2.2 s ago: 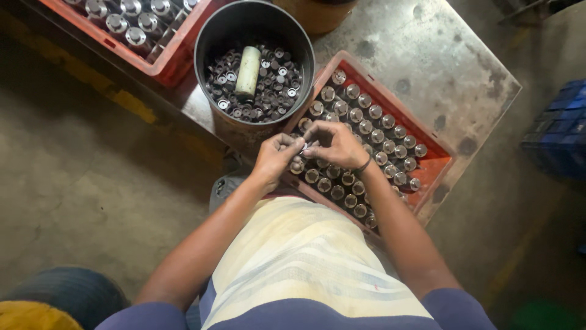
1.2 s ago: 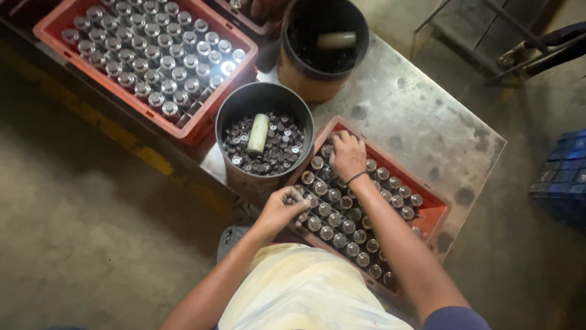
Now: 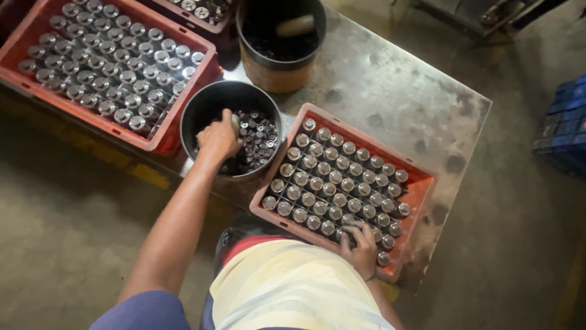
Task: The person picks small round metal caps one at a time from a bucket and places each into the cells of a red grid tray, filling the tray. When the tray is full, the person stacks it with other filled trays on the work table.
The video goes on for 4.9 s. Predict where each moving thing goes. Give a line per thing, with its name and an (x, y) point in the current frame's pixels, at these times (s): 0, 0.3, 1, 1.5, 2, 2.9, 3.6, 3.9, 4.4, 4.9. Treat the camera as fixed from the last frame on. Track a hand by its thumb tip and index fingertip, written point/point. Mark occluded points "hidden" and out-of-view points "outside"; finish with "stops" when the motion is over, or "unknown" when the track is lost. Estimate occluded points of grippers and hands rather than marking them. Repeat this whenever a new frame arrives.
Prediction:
cream plastic cylinder tool: (233, 126) (235, 119) (374, 231) (380, 229) (373, 241) (388, 252) (386, 255) (387, 257) stops
left hand: (242, 141)/(227, 117) (235, 120)/(219, 108) (302, 183)/(299, 167) (281, 190)/(264, 169) (294, 164)/(277, 136) (290, 162)/(275, 137) (288, 163)/(275, 152) (287, 163)/(269, 155) (288, 162)/(265, 151) (288, 162)/(264, 157)
right hand: (344, 235)/(345, 228) (343, 234)/(344, 229) (392, 227)/(381, 217) (397, 224)/(391, 212) (367, 241)/(383, 222) (383, 240)/(398, 239) (377, 248)/(395, 238) (378, 240)/(401, 231) (376, 245)/(400, 239) (376, 246)/(401, 241)

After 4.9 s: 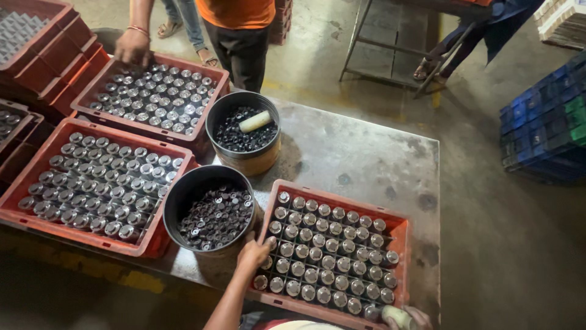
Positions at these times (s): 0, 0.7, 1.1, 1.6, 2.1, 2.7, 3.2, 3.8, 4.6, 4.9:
cream plastic cylinder tool: (397, 317) (399, 318) (398, 316) (399, 319) (399, 318) (399, 318) (394, 321) (396, 320) (380, 319) (391, 320)
left hand: (277, 235)/(254, 235) (278, 237)/(259, 238) (277, 237)/(254, 230) (277, 239)/(252, 230) (278, 239)/(259, 242) (275, 240)/(251, 236) (273, 240)/(248, 231) (264, 243)/(239, 237) (267, 241)/(241, 240) (269, 240)/(241, 233)
right hand: (383, 303)/(406, 291) (384, 306)/(408, 296) (385, 307)/(409, 293) (387, 306)/(410, 292) (392, 311)/(412, 296) (393, 317)/(407, 305) (390, 321)/(403, 310) (390, 324)/(403, 310) (374, 328)/(384, 311) (386, 325)/(398, 311)

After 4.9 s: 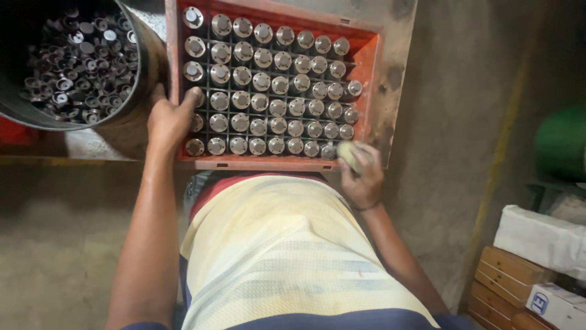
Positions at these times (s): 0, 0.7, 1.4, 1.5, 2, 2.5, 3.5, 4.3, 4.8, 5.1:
cream plastic cylinder tool: (349, 154) (370, 127) (348, 109) (361, 100) (369, 111) (368, 79) (365, 51) (323, 26) (345, 50) (318, 79)
left hand: (198, 89)/(158, 86) (201, 89)/(165, 86) (203, 88)/(166, 84) (203, 88)/(172, 88) (206, 89)/(180, 94) (208, 85)/(182, 90) (207, 87)/(179, 86) (209, 83)/(173, 80) (207, 85)/(173, 81) (206, 86)/(176, 86)
right hand: (343, 158)/(357, 145) (359, 129)/(383, 114) (345, 112)/(359, 90) (349, 106)/(369, 82) (365, 111)/(387, 89) (363, 78)/(392, 56) (361, 52)/(378, 16) (319, 24)/outside (335, 49)/(351, 24) (311, 79)/(323, 46)

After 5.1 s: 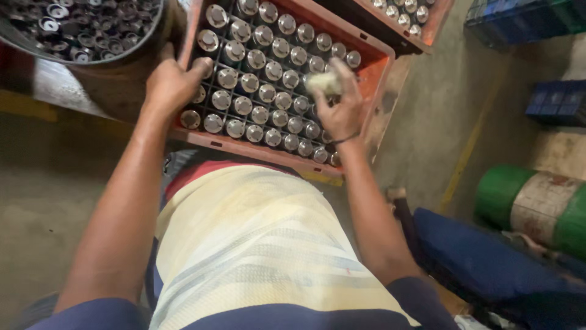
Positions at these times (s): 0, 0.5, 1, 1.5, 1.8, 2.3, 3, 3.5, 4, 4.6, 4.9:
cream plastic cylinder tool: (324, 84) (324, 105) (315, 119) (337, 132) (322, 130) (323, 142) (302, 145) (301, 114) (276, 135) (303, 97) (282, 83)
left hand: (209, 62)/(173, 54) (205, 63)/(170, 59) (184, 64)/(147, 48) (191, 63)/(148, 48) (194, 65)/(166, 75) (196, 67)/(153, 50) (205, 61)/(161, 43) (209, 62)/(178, 54) (211, 61)/(176, 48) (213, 61)/(175, 46) (215, 59)/(179, 49)
right hand: (316, 83)/(337, 54) (311, 108)/(333, 94) (295, 121)/(326, 105) (318, 131)/(349, 115) (305, 135)/(333, 120) (313, 151)/(331, 136) (285, 156)/(296, 136) (284, 124)/(305, 105) (267, 152)/(272, 126) (294, 106)/(316, 75) (269, 91)/(284, 56)

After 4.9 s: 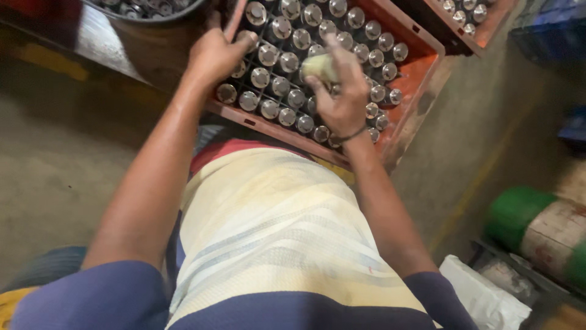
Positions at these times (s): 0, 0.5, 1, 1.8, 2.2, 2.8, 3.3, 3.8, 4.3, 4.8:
cream plastic cylinder tool: (321, 68) (337, 86) (325, 59) (359, 39) (387, 32) outside outside outside outside outside
left hand: (254, 35)/(218, 21) (255, 39)/(217, 15) (256, 38)/(221, 20) (254, 37)/(219, 15) (254, 40)/(218, 16) (259, 39)/(225, 20) (264, 41)/(232, 25) (266, 40)/(227, 11) (268, 41)/(231, 13) (269, 41)/(233, 18)
right hand: (306, 75)/(329, 39) (332, 85)/(350, 57) (320, 63)/(341, 29) (355, 40)/(393, 4) (368, 35)/(415, 4) (367, 5)/outside outside outside outside outside

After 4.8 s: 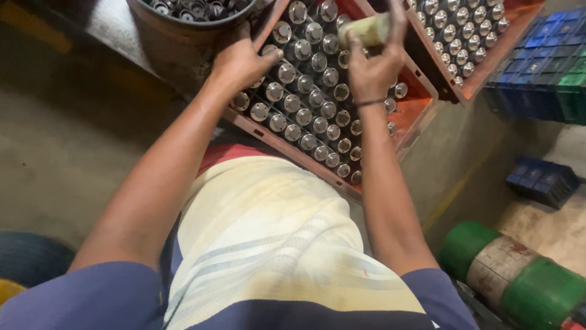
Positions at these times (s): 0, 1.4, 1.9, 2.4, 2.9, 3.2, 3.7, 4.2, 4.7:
cream plastic cylinder tool: (364, 32) (352, 46) (317, 87) (302, 72) (304, 100) (309, 108) (295, 125) (271, 106) (270, 81)
left hand: (279, 55)/(247, 26) (277, 53)/(240, 18) (277, 51)/(243, 20) (277, 32)/(247, 25) (272, 25)/(248, 21) (271, 26)/(248, 22) (272, 22)/(252, 28) (254, 7)/(269, 10) (250, 12)/(263, 25)
right hand: (351, 30)/(394, 1) (336, 47)/(383, 12) (301, 90)/(334, 60) (285, 79)/(312, 44) (291, 107)/(312, 78) (293, 119)/(319, 92) (281, 137)/(294, 112) (265, 115)/(262, 85) (257, 90)/(265, 62)

